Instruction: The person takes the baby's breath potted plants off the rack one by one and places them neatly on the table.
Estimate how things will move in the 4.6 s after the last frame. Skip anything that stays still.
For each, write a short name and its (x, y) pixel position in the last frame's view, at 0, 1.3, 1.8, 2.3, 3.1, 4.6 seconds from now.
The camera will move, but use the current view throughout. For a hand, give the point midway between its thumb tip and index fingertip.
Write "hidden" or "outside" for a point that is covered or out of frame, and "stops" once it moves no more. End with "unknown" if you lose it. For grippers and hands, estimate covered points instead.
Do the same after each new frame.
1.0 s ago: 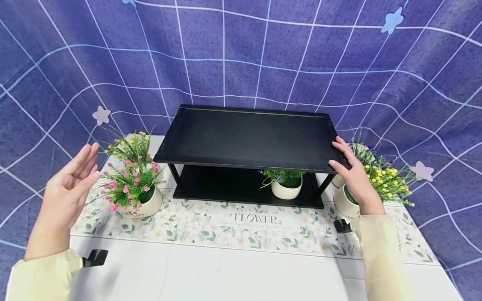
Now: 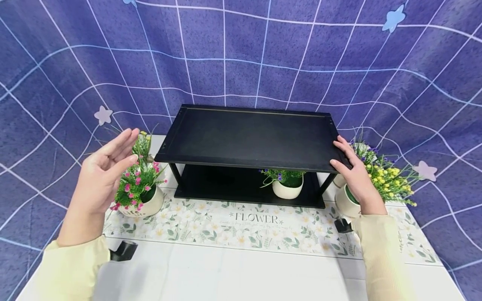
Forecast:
left hand: (128, 143) (165, 138) (170, 138) (172, 139) (173, 141) unknown
right hand: (327, 150) (327, 150) (327, 150) (327, 150) (331, 151) (322, 187)

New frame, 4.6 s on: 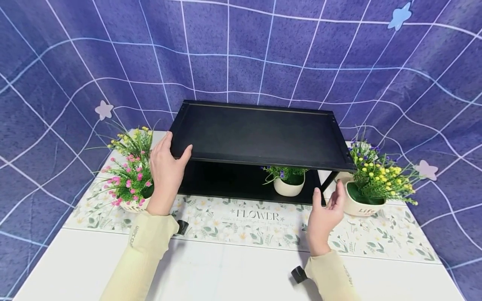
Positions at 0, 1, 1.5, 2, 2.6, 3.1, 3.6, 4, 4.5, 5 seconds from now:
purple baby's breath plant in cream pot: (288, 180) (288, 180) (289, 180) (290, 179) (290, 179) (290, 179) (290, 179) (291, 179) (285, 182) (286, 192)
right hand: (324, 185) (288, 184) (288, 180) (287, 178) (288, 180) (288, 179) (287, 178) (288, 178) (285, 179) (289, 191)

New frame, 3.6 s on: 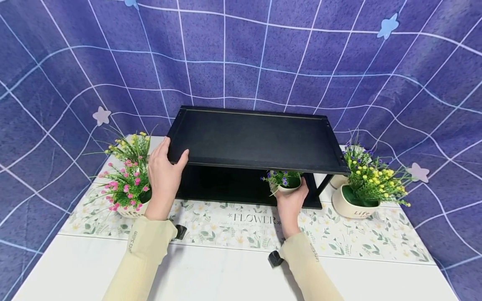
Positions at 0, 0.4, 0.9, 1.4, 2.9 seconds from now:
purple baby's breath plant in cream pot: (286, 182) (287, 182) (282, 185) (283, 195) (307, 214)
right hand: (283, 181) (285, 182) (281, 182) (285, 194) (317, 215)

